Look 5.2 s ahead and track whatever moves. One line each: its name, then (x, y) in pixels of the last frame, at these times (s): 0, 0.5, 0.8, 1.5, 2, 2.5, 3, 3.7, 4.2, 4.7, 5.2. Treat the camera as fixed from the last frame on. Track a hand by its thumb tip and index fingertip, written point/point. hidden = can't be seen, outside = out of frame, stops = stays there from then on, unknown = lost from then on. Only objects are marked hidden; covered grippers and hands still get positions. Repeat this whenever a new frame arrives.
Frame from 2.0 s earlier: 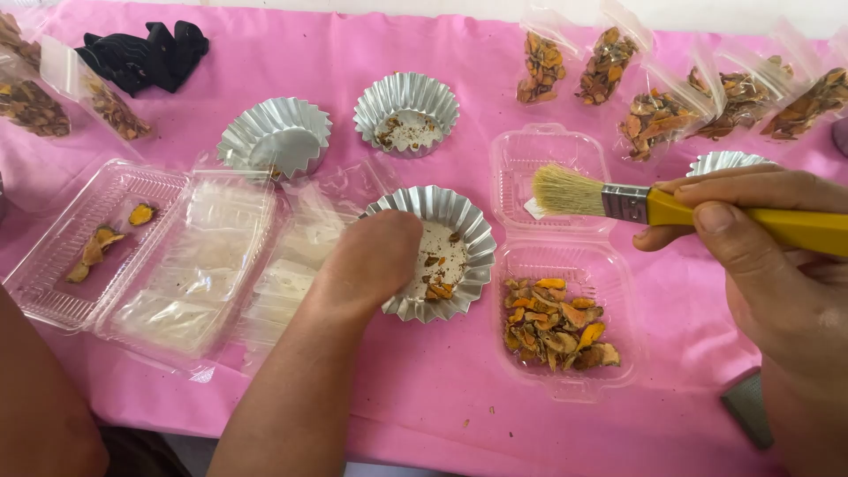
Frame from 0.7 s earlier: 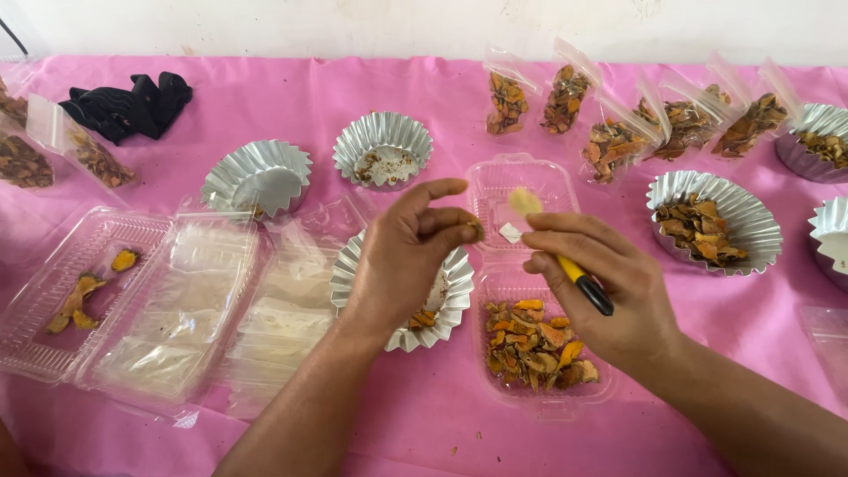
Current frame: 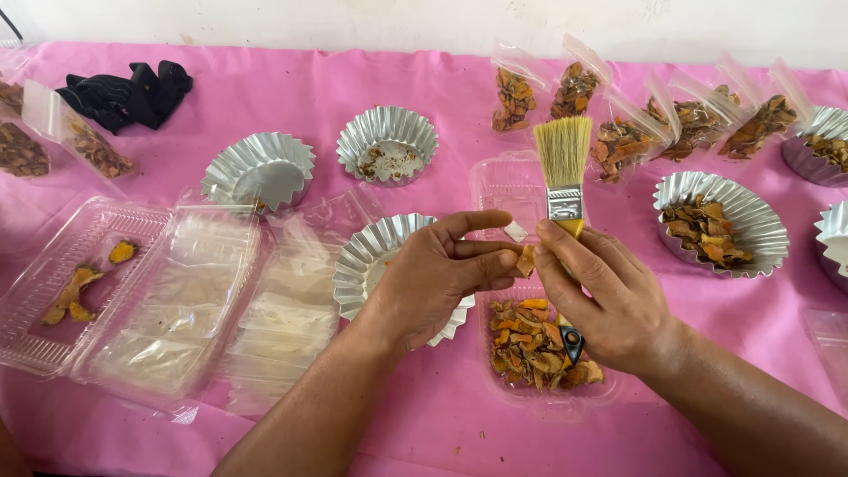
yellow-handled paintbrush: (567, 238) (659, 279) (630, 271) (675, 229) (672, 236) (654, 237) (631, 271) (624, 252) (628, 257) (670, 219) (642, 235)
dried turmeric slice: (525, 261) (492, 227) (481, 215) hidden hidden hidden hidden hidden hidden hidden hidden
dried turmeric slice: hidden hidden hidden hidden (427, 316) (442, 279) (457, 238) (471, 218) (478, 220) (495, 240) (506, 239)
left hand: (510, 257)/(512, 221) (483, 226)/(477, 195) (475, 216)/(463, 185) (508, 291)/(529, 267) (394, 323)/(413, 329) (383, 294)/(402, 302) (449, 247)/(457, 243) (463, 227)/(466, 218) (469, 236)/(474, 225) (490, 249)/(495, 235) (471, 260)/(504, 184)
right hand: (556, 269)/(537, 250) (635, 287)/(619, 260) (594, 264)/(583, 248) (640, 206)/(630, 207) (631, 212)/(624, 216) (620, 216)/(613, 216) (598, 274)/(583, 260) (600, 245)/(583, 238) (606, 261)/(582, 242) (644, 208)/(634, 197) (617, 223)/(599, 225)

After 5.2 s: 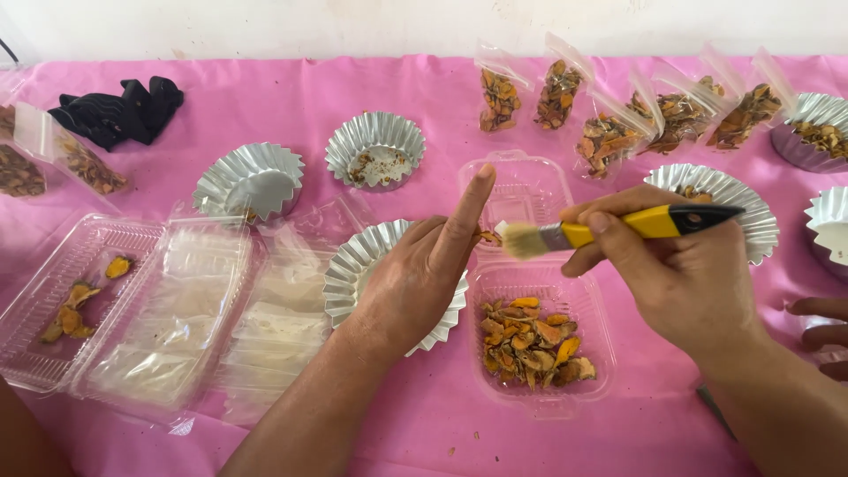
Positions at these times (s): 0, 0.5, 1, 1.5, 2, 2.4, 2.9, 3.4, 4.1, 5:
yellow-handled paintbrush: (620, 228) (684, 215) (666, 219) (641, 229) (632, 233) (595, 257) (568, 255) (577, 251) (643, 226) (615, 240)
dried turmeric slice: (489, 237) (497, 253) hidden hidden hidden hidden hidden hidden hidden hidden
small dried turmeric piece: hidden hidden hidden hidden hidden (425, 259) (447, 238) (447, 238) hidden hidden
left hand: (457, 260)/(483, 183) (504, 271)/(508, 203) (464, 271)/(431, 273) (369, 288)/(385, 297) (381, 268)/(397, 278) (409, 256)/(424, 265) (440, 244)/(447, 247) (440, 241)/(447, 244) (431, 269)/(472, 257) (370, 283)/(387, 279)
right hand: (594, 217)/(578, 220) (642, 201)/(632, 193) (631, 201)/(615, 204) (602, 207)/(592, 214) (591, 213)/(586, 212) (562, 256)/(549, 248) (553, 260)/(532, 246) (560, 251)/(542, 241) (643, 223)/(621, 209) (615, 232)/(594, 231)

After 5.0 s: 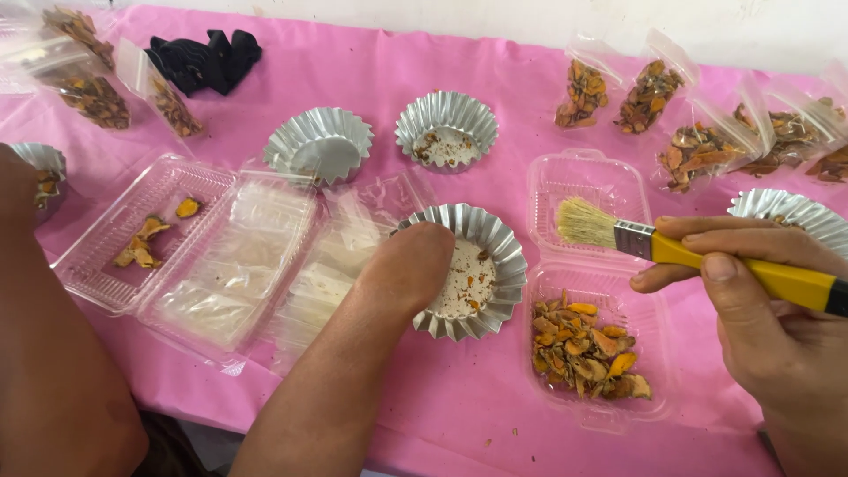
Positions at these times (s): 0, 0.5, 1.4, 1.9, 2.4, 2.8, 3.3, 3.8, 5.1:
yellow-handled paintbrush: (716, 262) (709, 264) (701, 268) (701, 268) (704, 257) (692, 289) (717, 276) (742, 248) (720, 267)
small dried turmeric piece: hidden hidden hidden hidden (531, 237) (532, 226) (531, 217) hidden hidden
left hand: (418, 267)/(434, 266) (425, 264)/(437, 275) (436, 257)/(449, 259) (463, 240)/(477, 254) (526, 240)/(530, 238) (526, 231)/(532, 227) (521, 223)/(526, 219) (582, 341)/(568, 331) (411, 260)/(428, 255)
right hand: (717, 254)/(690, 249) (705, 255)/(680, 251) (690, 256)/(671, 246) (677, 263)/(657, 249) (674, 264)/(657, 237) (664, 284)/(637, 278) (695, 273)/(665, 254) (754, 249)/(737, 231) (706, 255)/(692, 251)

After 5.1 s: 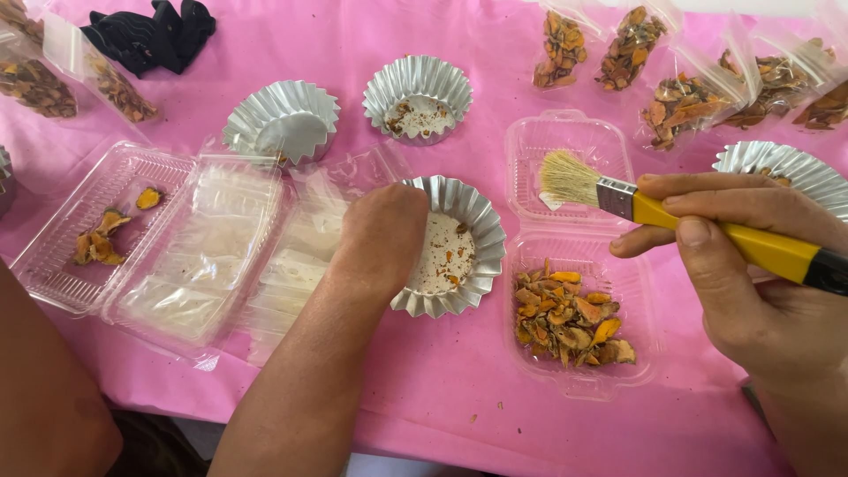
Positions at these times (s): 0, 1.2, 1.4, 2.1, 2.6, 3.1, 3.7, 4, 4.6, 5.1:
yellow-handled paintbrush: (702, 228) (700, 240) (702, 239) (698, 246) (718, 249) (707, 251) (689, 245) (685, 245) (685, 251) (678, 252)
left hand: (390, 239)/(408, 232) (391, 243)/(412, 238) (412, 235)/(422, 245) (421, 262)/(443, 266) (428, 259)/(447, 270) (421, 257)/(432, 268) (414, 280)/(430, 266) (423, 275)/(437, 288) (412, 251)/(431, 261) (418, 273)/(425, 283)
right hand: (687, 215)/(672, 212) (671, 225)/(657, 220) (674, 223)/(658, 221) (664, 225)/(648, 223) (676, 222)/(658, 221) (666, 225)/(653, 219) (659, 227)/(650, 222) (653, 227)/(642, 224) (651, 228)/(635, 227) (649, 228)/(632, 229)

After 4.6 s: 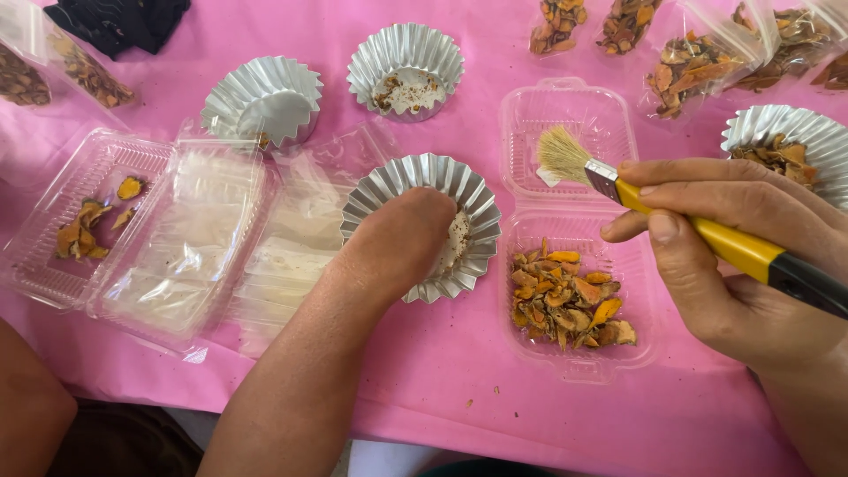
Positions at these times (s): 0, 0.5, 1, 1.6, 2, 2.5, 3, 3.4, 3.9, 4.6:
yellow-handled paintbrush: (697, 228) (690, 230) (687, 232) (628, 208) (664, 196) (652, 214) (682, 208) (720, 206) (726, 210) (742, 188)
small dried turmeric piece: hidden hidden hidden (493, 163) (500, 171) (499, 166) (510, 181) hidden hidden hidden
small dried turmeric piece: hidden hidden hidden hidden hidden hidden hidden (458, 209) (458, 209) (482, 178)
left hand: (408, 234)/(428, 244) (415, 256)/(423, 266) (422, 259)/(439, 263) (483, 176)/(495, 165) (492, 174)/(503, 168) (484, 174)/(499, 164) (503, 192)/(508, 181) (553, 287)/(551, 285) (417, 216)/(428, 221) (476, 182)/(478, 190)
right hand: (660, 204)/(642, 203) (658, 204)/(638, 206) (651, 202)/(631, 204) (622, 207)/(592, 197) (642, 197)/(617, 184) (634, 222)/(614, 203) (649, 196)/(626, 188) (681, 182)/(663, 190) (684, 182)/(669, 181) (708, 168)/(687, 171)

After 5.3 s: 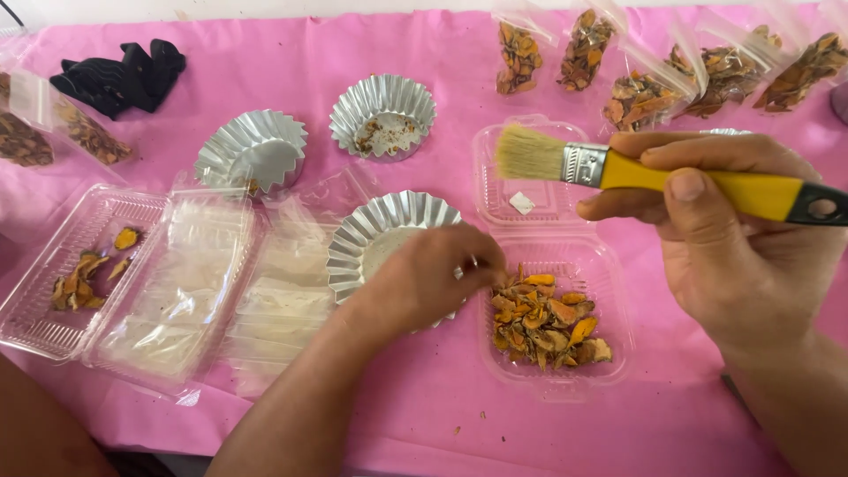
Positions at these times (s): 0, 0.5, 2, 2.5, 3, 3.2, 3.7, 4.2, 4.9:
yellow-handled paintbrush: (676, 179) (715, 209) (685, 359) stops
gray square pad: (737, 395) (737, 395) (752, 384) (750, 384) hidden hidden hidden hidden hidden
empty clear zip bag: hidden hidden hidden hidden hidden hidden hidden (334, 143) (535, 126)
left hand: (493, 275)/(499, 273) (465, 273)/(501, 263) (451, 251)/(489, 235) (388, 199)/(429, 187) (322, 145)/(338, 88) (232, 131)/(215, 54) (201, 126)/(172, 60) (210, 118)/(200, 66) (491, 243)/(445, 127)
right hand: (680, 180)/(658, 161) (692, 202)/(681, 177) (769, 428)/(758, 390) outside (496, 339)/(464, 306) (385, 255)/(368, 236) (278, 217)/(274, 204) (297, 107)/(301, 113) (616, 70)/(629, 30)

